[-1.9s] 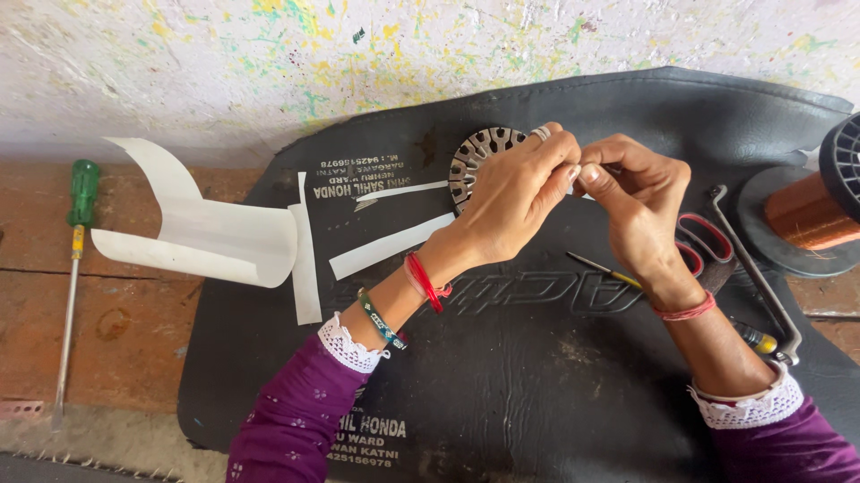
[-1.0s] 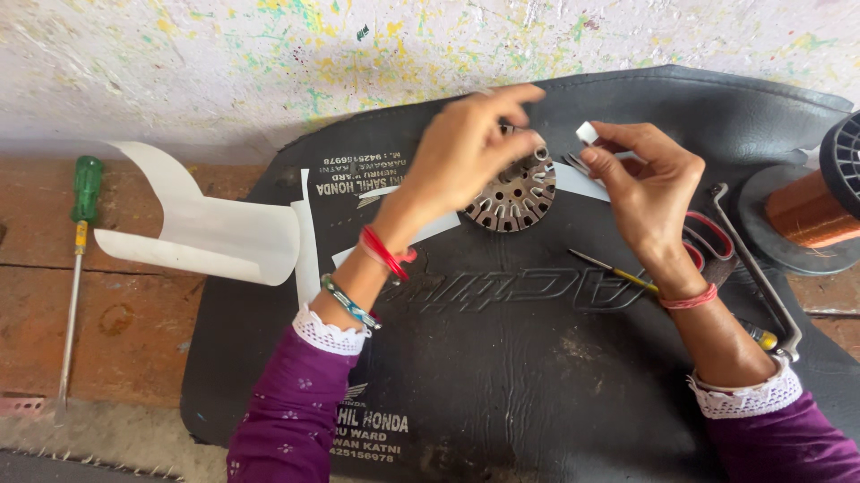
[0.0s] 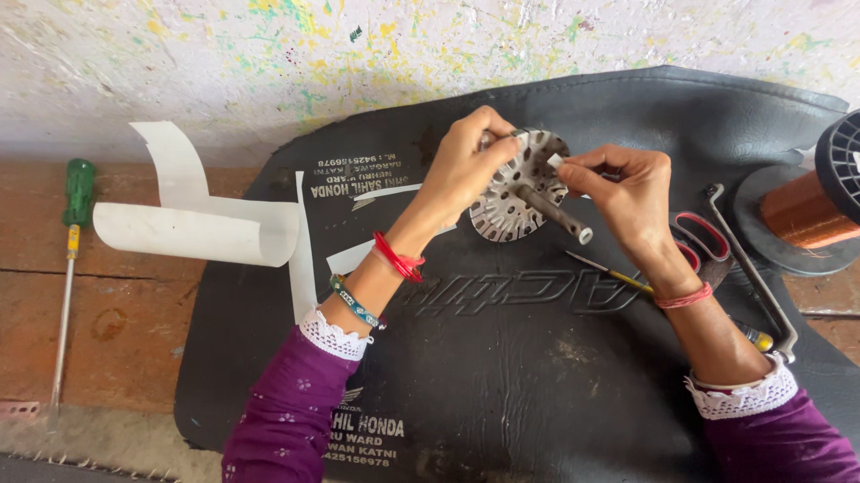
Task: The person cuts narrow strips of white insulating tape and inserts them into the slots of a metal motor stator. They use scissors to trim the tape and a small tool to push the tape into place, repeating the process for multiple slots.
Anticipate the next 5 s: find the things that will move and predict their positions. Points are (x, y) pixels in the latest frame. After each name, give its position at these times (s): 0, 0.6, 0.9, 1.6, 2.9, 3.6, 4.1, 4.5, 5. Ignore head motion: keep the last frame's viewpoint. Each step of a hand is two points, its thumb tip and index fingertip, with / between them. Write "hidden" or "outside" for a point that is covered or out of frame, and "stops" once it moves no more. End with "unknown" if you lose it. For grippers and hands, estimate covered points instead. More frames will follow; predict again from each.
left hand: (516, 145)/(512, 142) (543, 158)/(544, 148) (545, 159)/(545, 152) (532, 155)/(540, 151) (538, 175)/(532, 142) (528, 181)/(532, 134) (497, 179)/(519, 137) (485, 175)/(501, 127) (482, 175)/(479, 127)
right hand: (564, 170)/(562, 165) (560, 172)/(562, 174) (557, 169)/(562, 178) (549, 179)/(553, 166) (561, 176)/(565, 134) (564, 175)/(564, 134) (568, 176)/(561, 131) (558, 186)/(556, 123) (550, 193)/(551, 124)

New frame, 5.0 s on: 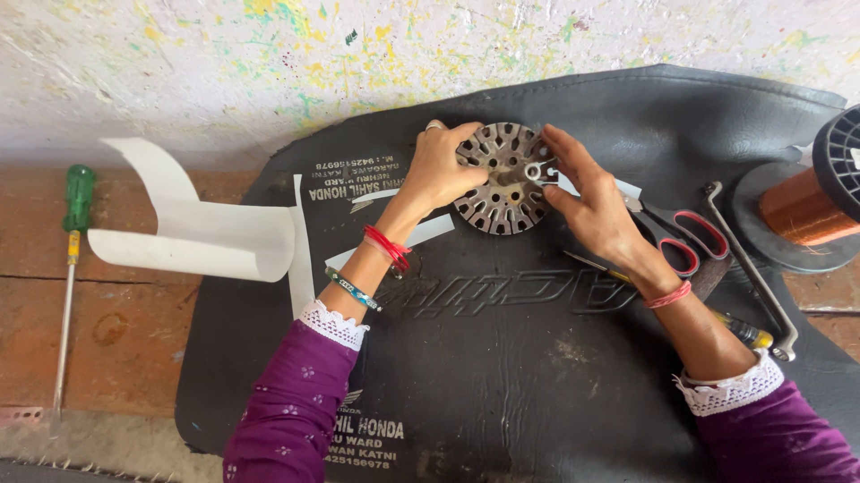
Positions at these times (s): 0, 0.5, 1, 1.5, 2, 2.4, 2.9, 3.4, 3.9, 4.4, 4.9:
black and red scissors: (650, 216) (650, 216) (650, 216) (631, 213) (631, 207) (628, 218) (654, 155) (599, 181) (605, 180) (518, 241) (508, 250)
white insulating tape strip: (422, 232) (422, 232) (430, 226) (488, 224) (489, 225) (488, 232) (493, 242) (485, 233) (485, 227) (461, 180) (480, 188)
left hand: (480, 176)/(476, 128) (429, 179)/(427, 170) (430, 230)/(421, 223) (478, 229)/(497, 226) (481, 231)/(492, 227) (487, 238)/(488, 230) (490, 235)/(477, 216) (488, 230)/(469, 215) (484, 225)/(471, 213) (461, 184)/(446, 183) (480, 198)/(457, 201)
right hand: (547, 192)/(547, 125) (569, 171)/(564, 135) (612, 174)/(608, 158) (644, 255)/(666, 233) (663, 255)/(681, 223) (668, 256)/(678, 247) (668, 222)/(657, 220) (598, 242)/(595, 238) (601, 242)/(601, 235) (526, 303)/(536, 307) (515, 318)/(529, 316)

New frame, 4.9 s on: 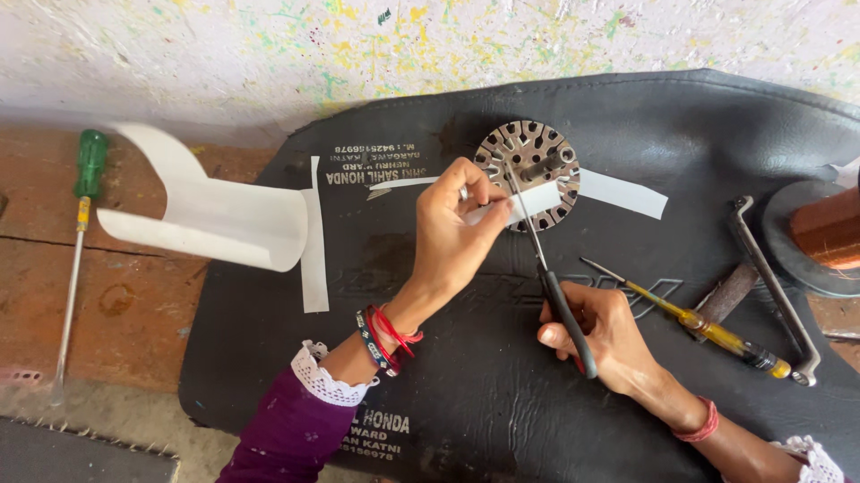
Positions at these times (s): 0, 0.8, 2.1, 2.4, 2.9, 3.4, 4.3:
black and red scissors: (546, 274) (547, 273) (545, 271) (544, 270) (542, 271) (616, 234) (684, 200)
white insulating tape strip: (521, 204) (530, 214) (527, 212) (525, 212) (519, 214) (478, 214) (412, 237)
left hand: (508, 203)/(483, 204) (518, 207)/(491, 211) (515, 206)/(488, 208) (514, 205)/(487, 208) (511, 205)/(485, 208) (474, 200)/(468, 195) (540, 267)/(533, 251)
right hand: (535, 332)/(549, 329) (545, 339)/(549, 334) (536, 325)/(550, 334) (537, 322)/(549, 337) (539, 324)/(549, 339) (582, 280)/(588, 284) (696, 246)/(729, 226)

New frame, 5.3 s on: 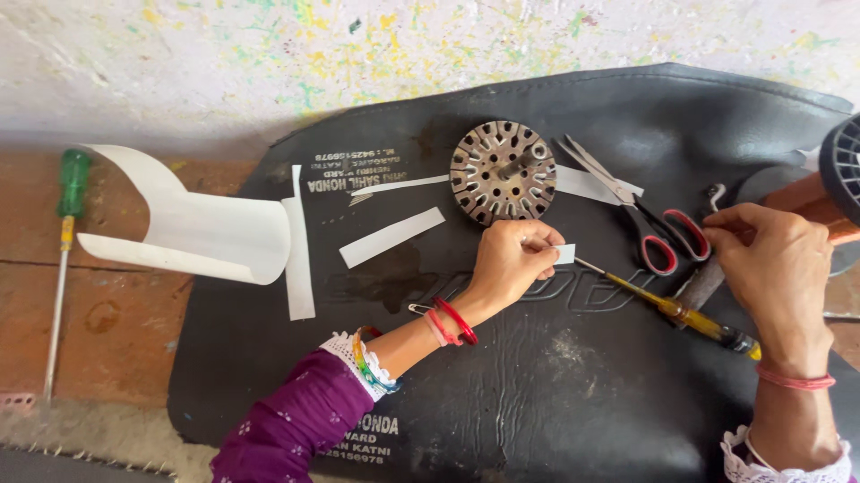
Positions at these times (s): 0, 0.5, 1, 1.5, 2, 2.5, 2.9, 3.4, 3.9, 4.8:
black and red scissors: (634, 208) (634, 208) (636, 202) (627, 226) (622, 255) (599, 271) (601, 268) (602, 270) (601, 271) (608, 265)
small white insulation piece: (563, 254) (561, 253) (553, 248) (549, 245) (572, 196) (583, 190) (594, 208) stops
left hand: (555, 251)/(559, 247) (557, 256)/(563, 245) (551, 247)/(556, 243) (550, 248)/(554, 234) (566, 192)/(570, 186) (578, 186)/(579, 180) (589, 203)/(591, 197) stops
right hand: (707, 228)/(713, 226) (683, 292)/(709, 285) (659, 243)/(679, 217) (652, 255)/(668, 245) (636, 312)/(599, 310) (609, 336)/(578, 322) (611, 332)/(580, 323) (613, 335)/(582, 330) (600, 331)/(586, 338) (590, 319)/(588, 329)

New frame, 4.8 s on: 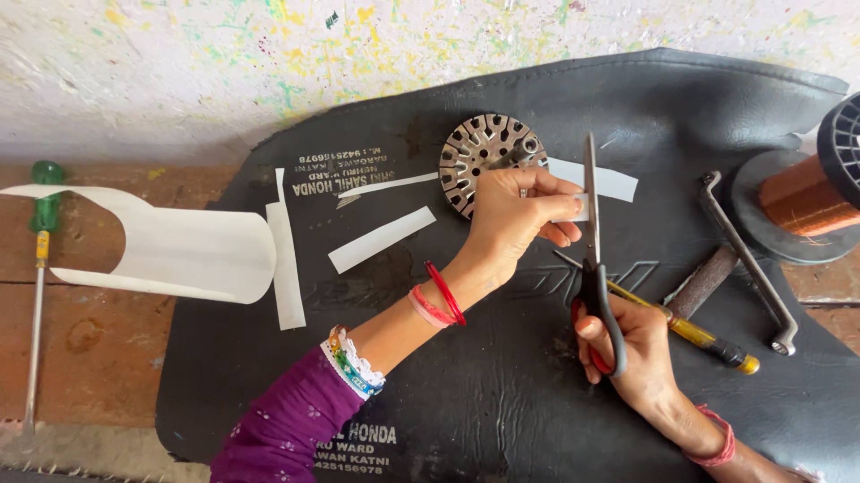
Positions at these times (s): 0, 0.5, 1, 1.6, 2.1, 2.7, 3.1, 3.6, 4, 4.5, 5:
black and red scissors: (594, 266) (667, 181) (659, 204) stops
small white insulation piece: (580, 207) (582, 240) (588, 233) (572, 231) (570, 228) (569, 226) (569, 226) hidden hidden hidden hidden
thin yellow-handled screwdriver: (675, 323) (675, 323) (675, 323) (675, 323) (675, 323) (675, 323) (675, 323) (675, 323) (675, 323) (675, 323) (596, 266)
left hand: (575, 200)/(577, 197) (579, 234)/(598, 219) (587, 224)/(581, 216) (564, 241)/(563, 225) (565, 239)/(559, 240) (565, 238)/(562, 236) (564, 235)/(559, 235) (585, 231)/(564, 221) (591, 218)/(572, 209) (573, 223)/(565, 214) (584, 216)/(583, 214)
right hand: (579, 319)/(578, 329) (676, 220)/(698, 205) (603, 230)/(605, 216) (583, 249)/(587, 242) (580, 239)/(581, 234) (579, 234)/(579, 228) (576, 232)/(584, 233) (587, 236)/(585, 214) (579, 244)/(590, 225) (593, 225)/(599, 216) (593, 268)/(598, 261)

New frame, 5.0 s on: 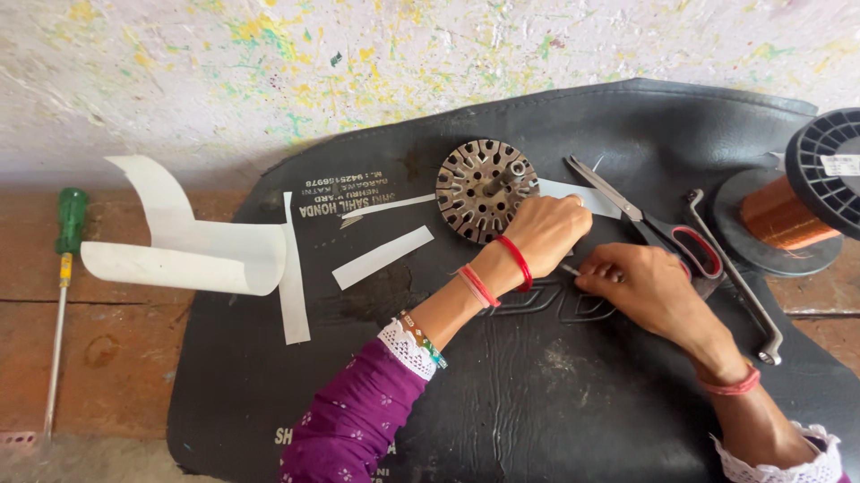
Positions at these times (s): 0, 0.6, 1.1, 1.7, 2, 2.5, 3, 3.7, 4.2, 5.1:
small white insulation piece: hidden (570, 253) (565, 252) (569, 255) hidden hidden hidden (539, 228) (543, 246) (563, 241)
thin yellow-handled screwdriver: (575, 272) (695, 318) (701, 319) (699, 319) (703, 327) (709, 331) (707, 325) (707, 333) stops
left hand: (572, 232)/(571, 230) (560, 232)/(567, 234) (555, 235)/(560, 239) (565, 258)/(569, 241) (570, 260)/(570, 242) (567, 219)/(569, 215) (559, 237)/(561, 220) (552, 231)/(551, 217) (555, 243)/(558, 210) (551, 237)/(551, 236)
right hand: (581, 280)/(586, 273) (589, 271)/(581, 262) (595, 270)/(590, 262) (594, 268)/(589, 263) (600, 266)/(598, 253) (601, 267)/(600, 254) (603, 263)/(607, 262) (572, 245)/(566, 229) (565, 262)/(559, 243) (580, 239)/(571, 238)

